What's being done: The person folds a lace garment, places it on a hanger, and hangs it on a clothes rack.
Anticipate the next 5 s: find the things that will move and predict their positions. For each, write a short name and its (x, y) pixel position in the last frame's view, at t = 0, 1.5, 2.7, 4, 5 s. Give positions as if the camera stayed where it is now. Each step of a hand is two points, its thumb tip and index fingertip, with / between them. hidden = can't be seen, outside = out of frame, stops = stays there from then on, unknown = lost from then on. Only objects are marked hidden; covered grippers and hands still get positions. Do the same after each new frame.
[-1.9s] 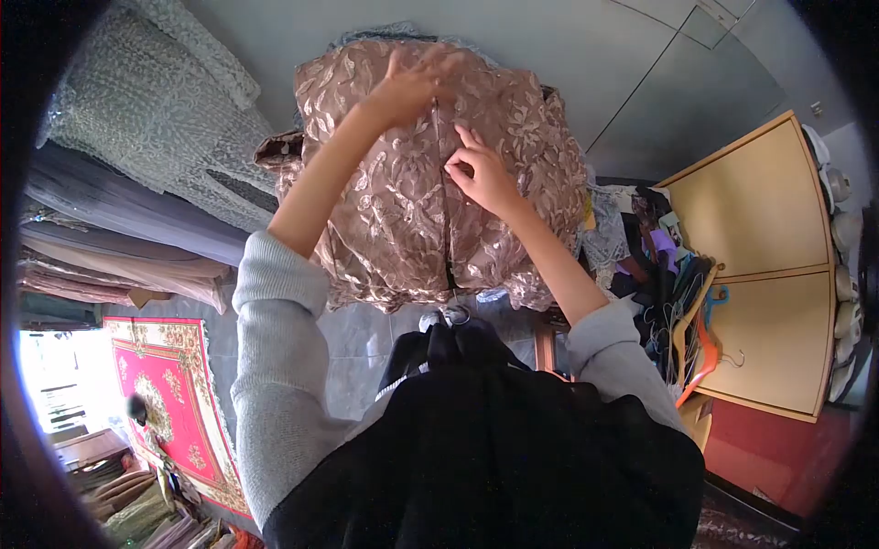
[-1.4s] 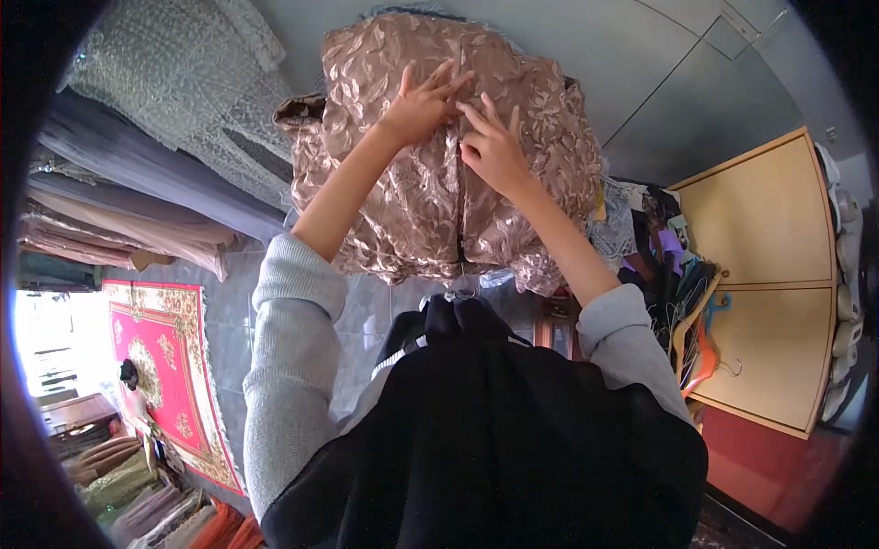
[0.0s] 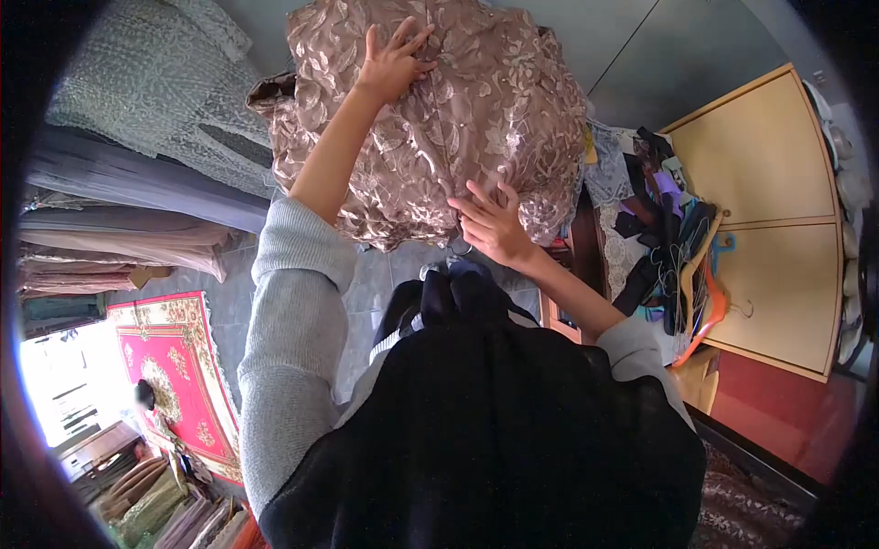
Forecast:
dusty pink lace garment: (433, 124) (429, 145) (467, 217) (477, 224) (500, 226)
black hanger with metal hook: (460, 239) (460, 239) outside (485, 90) (501, 4)
left hand: (421, 75)/(434, 65) (374, 260)/(361, 238) (309, 121)/(262, 94) (357, 210)/(345, 148) (324, 146)/(287, 83)
right hand: (465, 232)/(471, 229) (477, 275)/(467, 273) outside (551, 68)/(534, 58) (706, 80)/(673, 15)

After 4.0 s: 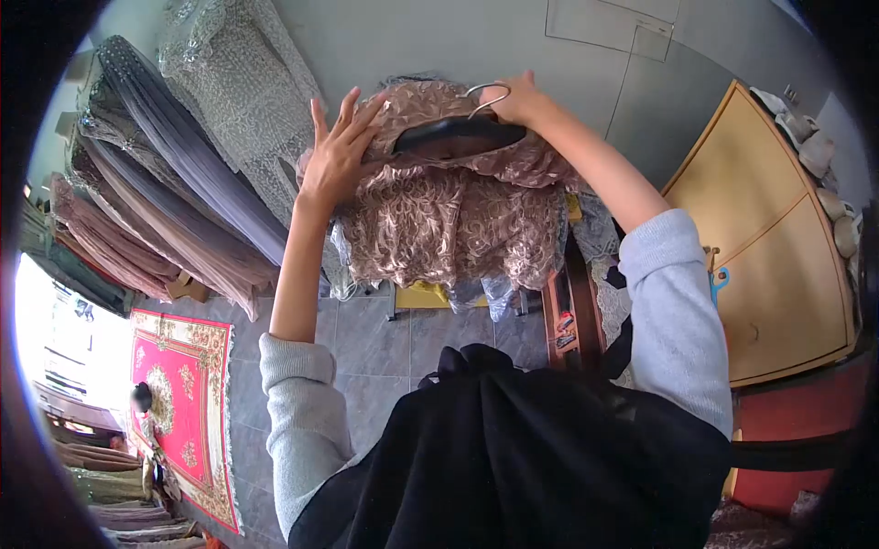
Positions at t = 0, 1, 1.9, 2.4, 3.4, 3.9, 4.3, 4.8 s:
dusty pink lace garment: (450, 199) (453, 172) (450, 166) (440, 171) (368, 237) (383, 309) (415, 350) (447, 477)
black hanger with metal hook: (463, 130) (452, 70) (442, 49) (432, 56) (383, 147) (375, 236) (413, 386) (438, 411)
left hand: (379, 162)/(379, 121) (371, 121)/(363, 89) (376, 107)/(356, 85) (369, 115)/(348, 97) (294, 178)/(295, 168) (300, 281)/(279, 251) (321, 401)/(297, 384) (343, 436)/(316, 415)
right hand: (496, 111)/(490, 109) (532, 67)/(516, 48) (514, 76)/(506, 44) (503, 102)/(507, 55) (510, 181)/(522, 151) (511, 277)/(519, 247) (527, 402)/(529, 373) (562, 438)/(567, 417)

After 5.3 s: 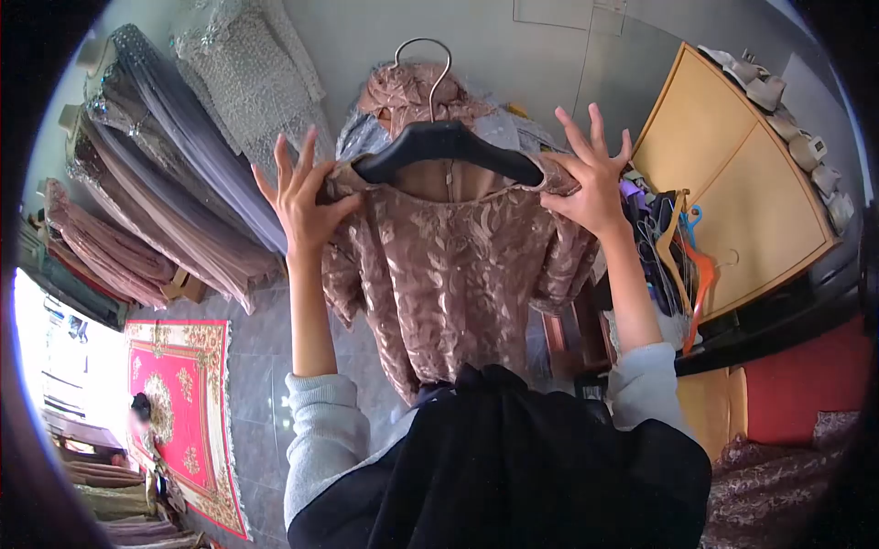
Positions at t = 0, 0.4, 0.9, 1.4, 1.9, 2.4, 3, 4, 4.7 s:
dusty pink lace garment: (450, 281) (432, 175) (419, 66) (428, 98) (433, 90) (427, 103) (425, 125) (402, 97) (405, 108)
black hanger with metal hook: (439, 140) (431, 96) outside (416, 45) (419, 60) stops
left hand: (363, 192)/(334, 162) (366, 134)/(340, 116) (365, 21)/(355, 9) (387, 60)/(377, 54) (403, 68)/(387, 56) (434, 125)/(421, 116) (433, 124)/(422, 116) (378, 150)/(373, 149) (374, 140)/(368, 143)
right hand: (546, 197)/(546, 164) (516, 131)/(524, 104) (466, 10)/(476, 1) (456, 62)/(459, 52) (457, 65)/(466, 57) (481, 90)/(491, 84) (487, 105)/(490, 104) (378, 109)/(370, 116) (396, 55)/(396, 53)

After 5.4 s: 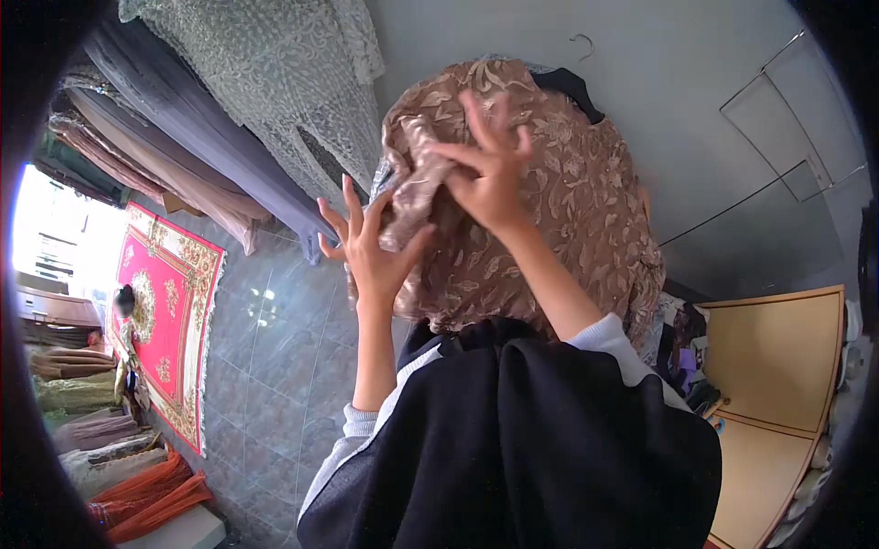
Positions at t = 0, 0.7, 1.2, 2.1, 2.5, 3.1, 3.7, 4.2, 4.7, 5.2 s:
dusty pink lace garment: (522, 213) (524, 211) (528, 205) (545, 213) (542, 206) (543, 216) (577, 207) (543, 221) (548, 217) (557, 208)
left hand: (429, 229)/(391, 198) (415, 180)/(410, 180) (422, 202)/(415, 193) (454, 247)/(422, 223) (457, 258)/(446, 259) (434, 312)/(429, 301) (545, 281)/(546, 217) (537, 158)/(534, 142) (497, 196)/(508, 187) (473, 190)/(487, 180)
right hand: (444, 167)/(431, 150) (533, 191)/(528, 174) (508, 226)/(514, 234) (573, 145)/(586, 136) (611, 149)/(624, 132) (511, 181)/(503, 171) (595, 256)/(610, 218) (667, 223)/(664, 219) (634, 232)/(631, 234) (633, 225)/(643, 207)

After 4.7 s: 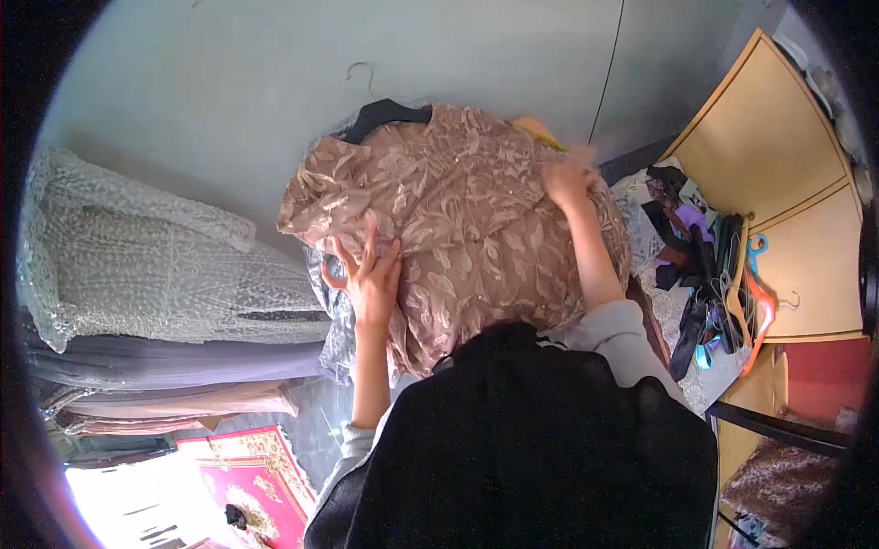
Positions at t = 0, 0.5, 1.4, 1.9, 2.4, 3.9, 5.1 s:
dusty pink lace garment: (453, 233) (447, 226) (454, 234) (450, 239) (499, 238) (481, 235) (466, 235)
left hand: (397, 259)/(397, 245) (375, 272)/(377, 256) (389, 300)/(320, 297) (295, 351)/(280, 347) (620, 297)/(587, 275) (512, 304)/(517, 291) (535, 200)/(524, 198)
right hand: (541, 170)/(541, 173) (528, 171)/(523, 148) (388, 342)/(384, 325) (599, 250)/(620, 221) (590, 238)/(601, 228) (570, 176)/(575, 154) (571, 182)/(569, 186)

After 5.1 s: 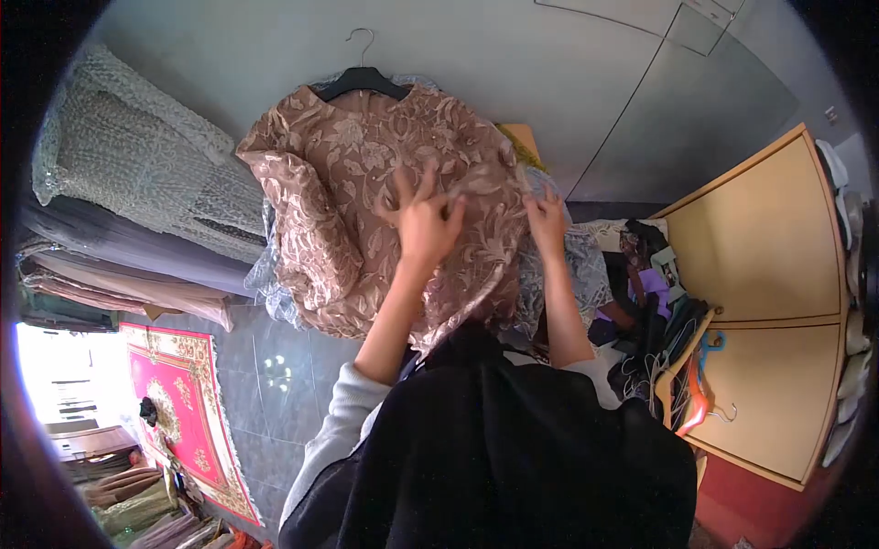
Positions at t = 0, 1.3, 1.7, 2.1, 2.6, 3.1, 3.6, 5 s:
dusty pink lace garment: (391, 213) (380, 212) (367, 214) (363, 211) (368, 213) (355, 214) (343, 207) (378, 252)
left hand: (461, 201)/(454, 195) (421, 255)/(400, 253) (474, 291)/(445, 269) (372, 274)/(372, 271) (325, 231)/(313, 226) (343, 260)/(338, 253) (325, 254)/(323, 259) (226, 281)/(215, 278)
right hand: (521, 199)/(522, 203) (487, 234)/(497, 234) (448, 204)/(447, 201) (437, 186)/(430, 171) (409, 135)/(425, 133) (403, 136)/(414, 128) (418, 161)/(432, 132) (612, 232)/(626, 226)

